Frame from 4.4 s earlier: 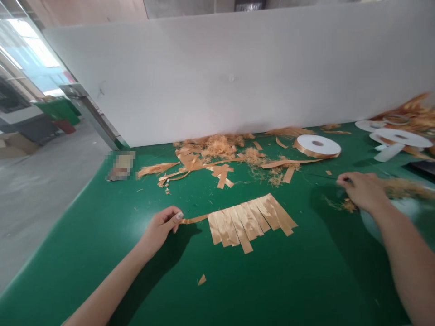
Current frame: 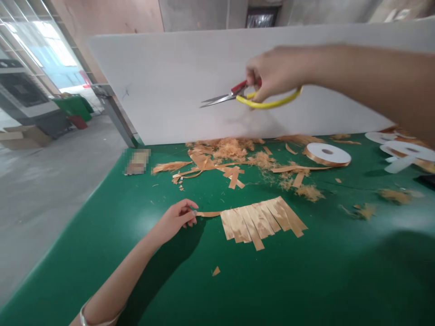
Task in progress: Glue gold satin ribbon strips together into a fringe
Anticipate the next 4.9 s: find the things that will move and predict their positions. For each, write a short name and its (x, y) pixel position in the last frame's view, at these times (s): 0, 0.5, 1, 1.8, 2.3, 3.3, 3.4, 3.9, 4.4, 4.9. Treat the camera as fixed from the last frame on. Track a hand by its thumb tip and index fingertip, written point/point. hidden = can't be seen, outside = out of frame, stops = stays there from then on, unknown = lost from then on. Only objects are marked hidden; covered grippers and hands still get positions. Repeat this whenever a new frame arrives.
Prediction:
gold satin ribbon fringe: (261, 221) (261, 221) (261, 221) (261, 221) (261, 221) (264, 214) (263, 212) (248, 206) (247, 206) (253, 205)
red and yellow handled scissors: (245, 95) (275, 264) (250, 255) (244, 252) (242, 252) (253, 175) stops
narrow gold ribbon tail: (207, 214) (207, 214) (207, 213) (206, 211) (202, 209) (186, 195) stops
left hand: (198, 212)/(197, 211) (198, 209)/(197, 209) (199, 210)/(197, 208) (199, 210)/(197, 208) (195, 207)/(194, 205) (231, 230)/(231, 219) (232, 234)/(232, 219) (246, 243)/(242, 207) (234, 225)/(229, 212) (250, 230)/(249, 212)
right hand: (356, 221)/(333, 236) (259, 260)/(255, 255) (234, 241)/(234, 262) (227, 238)/(228, 260) (226, 243)/(230, 259) (267, 175)/(263, 175) (265, 174)/(260, 177) (259, 207)/(248, 199) (261, 203)/(256, 203) (265, 207)/(258, 199)

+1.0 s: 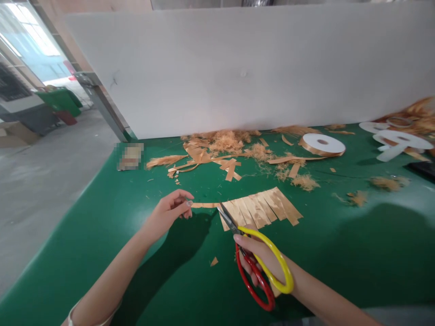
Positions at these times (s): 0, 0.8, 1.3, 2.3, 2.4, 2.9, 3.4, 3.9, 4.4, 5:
gold satin ribbon fringe: (260, 210) (260, 210) (260, 210) (260, 204) (259, 202) (244, 197) (243, 197) (249, 196) (255, 197) (261, 198)
red and yellow handled scissors: (246, 244) (240, 242) (238, 242) (248, 167) stops
narrow gold ribbon tail: (203, 206) (202, 204) (198, 202) (181, 188) stops
left hand: (194, 202)/(193, 201) (194, 202)/(192, 200) (190, 200)/(190, 198) (228, 221)/(227, 211) (228, 225)/(228, 211) (242, 233)/(238, 198) (230, 216)/(225, 204) (246, 220)/(244, 203) (266, 231)/(255, 214) (267, 237)/(260, 212)
right hand: (230, 232)/(230, 252) (224, 230)/(225, 251) (222, 234)/(226, 250) (263, 166)/(259, 166) (261, 165)/(256, 168) (255, 197)/(244, 190) (257, 194)/(252, 194) (261, 198)/(254, 190) (263, 207)/(258, 195) (276, 189)/(275, 171)

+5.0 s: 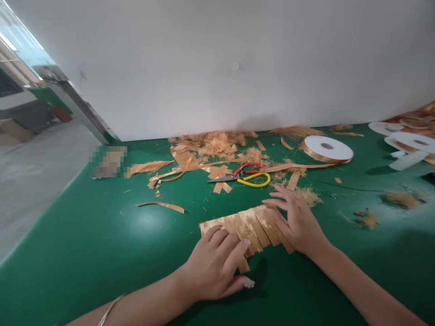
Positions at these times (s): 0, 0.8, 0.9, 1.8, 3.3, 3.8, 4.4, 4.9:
gold satin ribbon fringe: (249, 231) (244, 225) (250, 225) (249, 232) (256, 233) (249, 238) (230, 258) (213, 281)
left hand: (255, 286)/(249, 245) (241, 267)/(241, 256) (235, 245)/(237, 241) (244, 257)/(245, 250) (246, 240)/(241, 232) (255, 217)/(251, 206) (219, 212)/(214, 219) (231, 223)/(200, 237)
right hand: (270, 211)/(270, 189) (278, 192)/(274, 189) (276, 195)/(268, 198) (268, 209)/(259, 214) (265, 209)/(261, 196) (269, 211)/(276, 213) (226, 206)/(224, 197) (209, 200)/(206, 200)

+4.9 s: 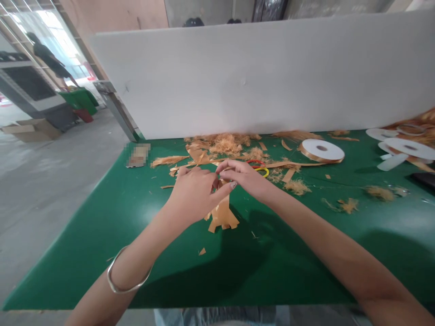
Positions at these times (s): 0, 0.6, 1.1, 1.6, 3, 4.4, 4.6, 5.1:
gold satin ribbon fringe: (222, 211) (217, 211) (203, 208) (202, 205) (234, 219) (242, 217) stops
left hand: (234, 184)/(214, 196) (211, 181)/(206, 192) (191, 179)/(186, 195) (191, 178)/(184, 196) (202, 203)/(201, 211) (238, 237)/(235, 209) (238, 238)/(235, 216) (240, 245)/(235, 224)
right hand: (220, 174)/(218, 175) (222, 182)/(216, 179) (208, 204)/(206, 204) (213, 199)/(211, 202) (252, 199)/(254, 204) (252, 238)/(248, 211) (253, 244)/(249, 216) (254, 247)/(247, 224)

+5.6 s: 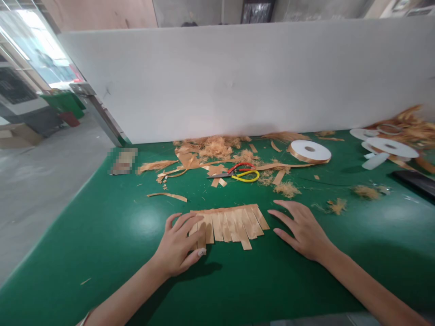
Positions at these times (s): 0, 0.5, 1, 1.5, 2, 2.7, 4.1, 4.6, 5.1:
small white glue bottle: (376, 160) (376, 160) (376, 160) (376, 160) (376, 160) (376, 160) hidden (354, 138) (282, 164)
left hand: (204, 246)/(206, 232) (218, 211)/(212, 206) (215, 200)/(214, 186) (203, 204)/(201, 198) (210, 194)/(207, 196) (175, 194)/(177, 193) (173, 186)/(172, 195) (176, 188)/(175, 192) (179, 191)/(176, 198)
right hand: (275, 227)/(270, 212) (232, 199)/(234, 197) (232, 194)/(229, 186) (250, 199)/(246, 192) (222, 196)/(222, 193) (243, 176)/(237, 172) unknown

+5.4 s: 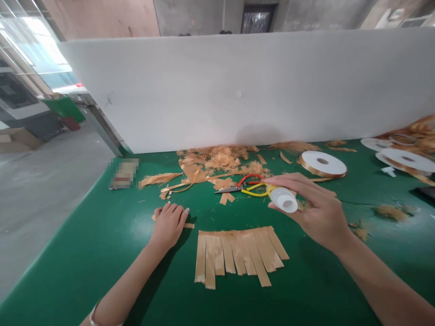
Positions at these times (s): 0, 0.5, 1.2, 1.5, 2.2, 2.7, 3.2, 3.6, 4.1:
small white glue bottle: (283, 199) (254, 206) (205, 229) (215, 214) (212, 230) (223, 212) (215, 224) (208, 224) (217, 223)
left hand: (187, 211)/(183, 218) (187, 215)/(186, 219) (196, 242)/(199, 239) (197, 241)/(198, 241) (200, 243)/(202, 235) stops
right hand: (272, 200)/(266, 184) (255, 212)/(248, 195) (202, 228)/(207, 226) (211, 214)/(216, 211) (209, 233)/(218, 231) (221, 206)/(230, 205) (214, 219)/(220, 221) (214, 220)/(226, 223) (226, 210)/(226, 214)

